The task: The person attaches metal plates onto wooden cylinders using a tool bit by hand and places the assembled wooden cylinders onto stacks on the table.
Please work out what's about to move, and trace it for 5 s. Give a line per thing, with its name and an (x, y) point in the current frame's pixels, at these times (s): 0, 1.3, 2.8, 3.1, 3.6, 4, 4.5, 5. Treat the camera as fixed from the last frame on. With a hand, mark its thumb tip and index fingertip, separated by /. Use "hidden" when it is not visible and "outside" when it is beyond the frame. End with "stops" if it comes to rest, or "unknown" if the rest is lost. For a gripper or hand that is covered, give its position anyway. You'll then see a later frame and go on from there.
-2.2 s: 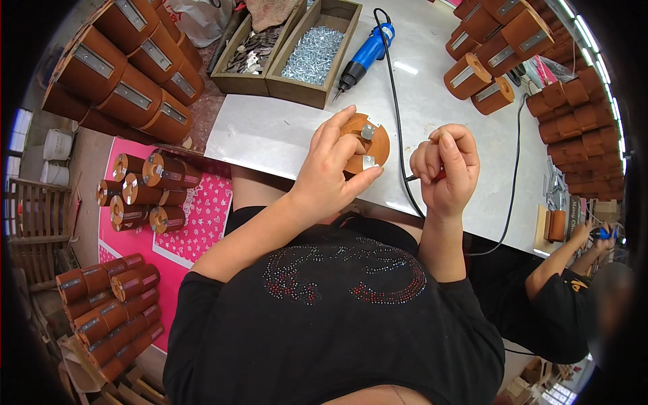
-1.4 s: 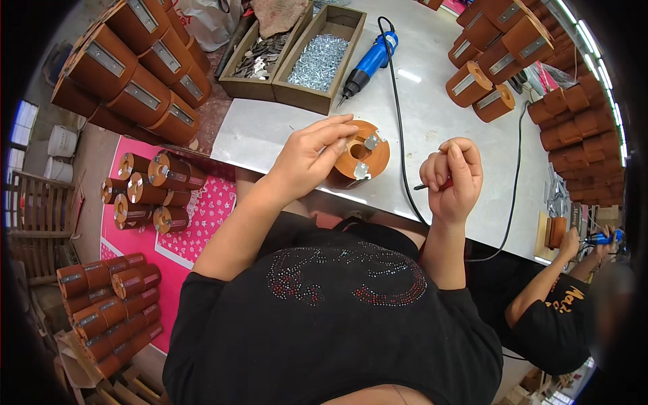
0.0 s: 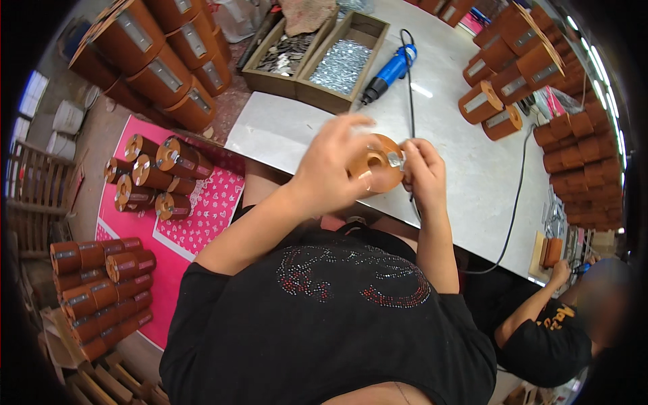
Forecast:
brown wooden cylinder with metal plates: (375, 165) (100, 272) stops
brown wooden cylinder with metal plates: (173, 207) (173, 207) (184, 218) (263, 168) (371, 151) (373, 152) (382, 160) (377, 160)
small hand screwdriver bit: (413, 192) (383, 167) (408, 186) (408, 188) (432, 208) (424, 198) (412, 171) (397, 176)
left hand: (377, 169)/(373, 146) (101, 265)/(88, 270) (194, 225)/(177, 225) (273, 200)/(254, 174) (379, 177)/(370, 154) (375, 181)/(374, 158) (386, 190)/(385, 166) (385, 192)/(385, 169)
right hand: (407, 145)/(400, 149) (382, 119)/(369, 123) (415, 142)/(405, 144) (418, 143)/(407, 148) (441, 167)/(430, 170) (434, 155)/(425, 158) (454, 137)/(441, 133) (431, 137)/(419, 136)

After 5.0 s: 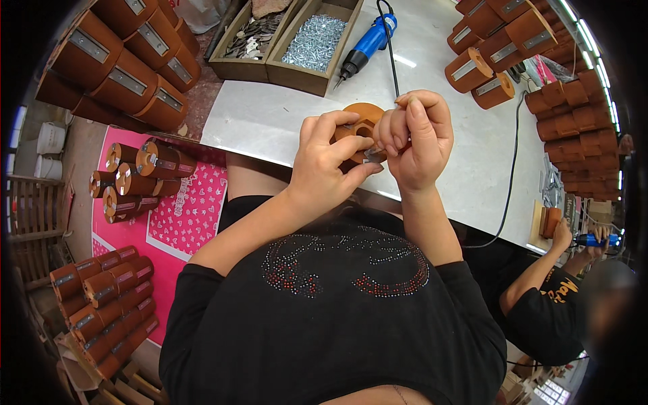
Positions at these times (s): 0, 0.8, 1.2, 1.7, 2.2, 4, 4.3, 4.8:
brown wooden cylinder with metal plates: (360, 134) (357, 155) hidden hidden hidden (367, 132) (368, 133) (357, 121)
small hand screwdriver bit: (383, 150) hidden hidden hidden hidden (436, 157) (421, 152) (437, 156)
left hand: (373, 167)/(370, 143) (348, 164)/(352, 135) (351, 160)/(353, 130) (356, 162)/(356, 121) (357, 163)/(358, 140) (366, 161)/(362, 140) (361, 160)/(360, 141) (350, 147)/(353, 122)
right hand: (417, 104)/(404, 104) (365, 141)/(347, 138) (358, 113)/(371, 102) (358, 98)/(360, 102) (370, 103)/(368, 110) (490, 124)/(475, 129) (475, 114)/(458, 120) (490, 124)/(476, 129)

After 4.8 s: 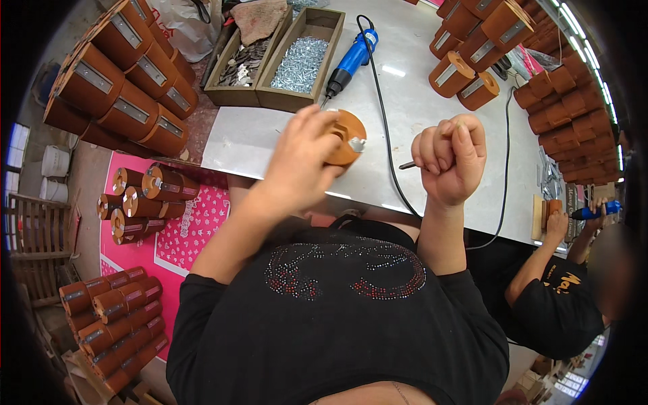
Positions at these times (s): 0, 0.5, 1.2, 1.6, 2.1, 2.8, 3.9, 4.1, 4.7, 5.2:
brown wooden cylinder with metal plates: (339, 140) (340, 148) (337, 154) (330, 140) hidden hidden (342, 124) (349, 129) (354, 144) (356, 152)
small hand screwdriver bit: (412, 164) (384, 165) (357, 167) hidden hidden hidden (413, 147) (414, 157) (399, 156) (376, 165)
left hand: (337, 164)/(337, 141) (349, 170)/(342, 152) (353, 178)/(347, 162) (350, 170)/(346, 154) (335, 176)/(332, 148) (335, 167)/(336, 144) (343, 147)/(341, 123) (352, 150)/(343, 132) (361, 171)/(355, 155) (361, 182)/(355, 166)
right hand: (461, 126)/(448, 134) (427, 120)/(413, 128) (376, 117)/(371, 127) (351, 109)/(335, 99) (320, 113)/(323, 104) (319, 116)/(319, 113) (470, 122)/(463, 115) (470, 132)/(458, 123) (451, 123)/(441, 119) (406, 122)/(397, 123)

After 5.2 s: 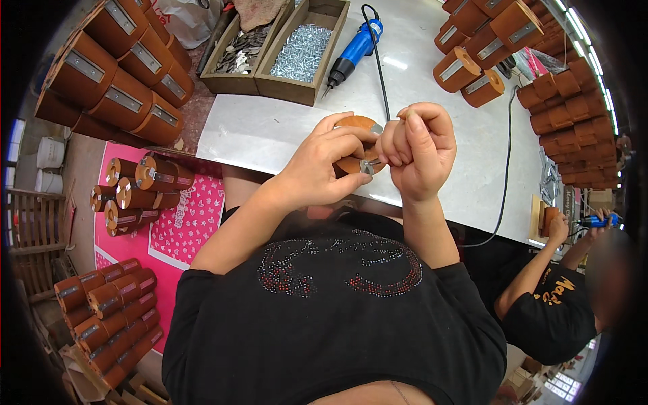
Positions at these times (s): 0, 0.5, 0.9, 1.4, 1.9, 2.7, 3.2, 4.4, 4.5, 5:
brown wooden cylinder with metal plates: (358, 145) (355, 144) (357, 148) (356, 145) (360, 141) (165, 229) (82, 310) stops
brown wooden cylinder with metal plates: (122, 218) (122, 218) (122, 218) (122, 218) (122, 218) (122, 218) (122, 218) (122, 218) (122, 210) (115, 244)
small hand screwdriver bit: (381, 160) (371, 165) (365, 161) (363, 155) (367, 161) (395, 137) (383, 134) (421, 156) (425, 156) (407, 158)
left hand: (363, 176)/(357, 160) (366, 179)/(362, 162) (366, 178)/(361, 156) (362, 178)/(365, 151) (365, 176)/(364, 149) (183, 253)/(159, 248) (76, 303)/(70, 312) (117, 209)/(99, 205) (133, 213)/(115, 209) (132, 230)/(121, 243)
right hand: (414, 117)/(405, 118) (382, 127)/(375, 120) (364, 107)/(365, 98) (380, 111)/(376, 106) (380, 114)/(370, 117) (448, 65)/(426, 68) (424, 69)/(402, 69) (464, 102)/(448, 104) (465, 107)/(450, 107) (446, 103)/(431, 101)

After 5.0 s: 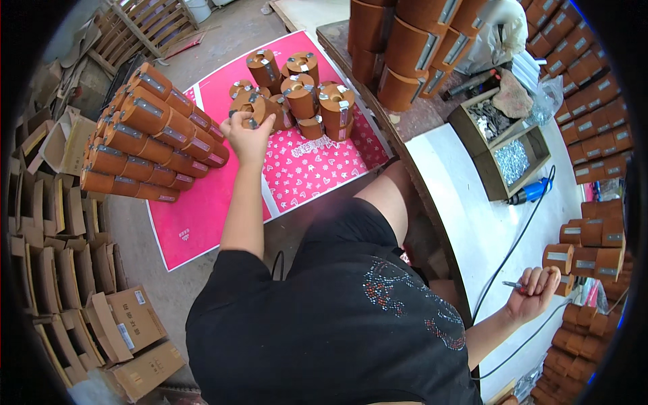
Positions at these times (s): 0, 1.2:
brown wooden cylinder with metal plates: (250, 109) (497, 254)
left hand: (275, 118)/(252, 115) (485, 274)/(499, 262)

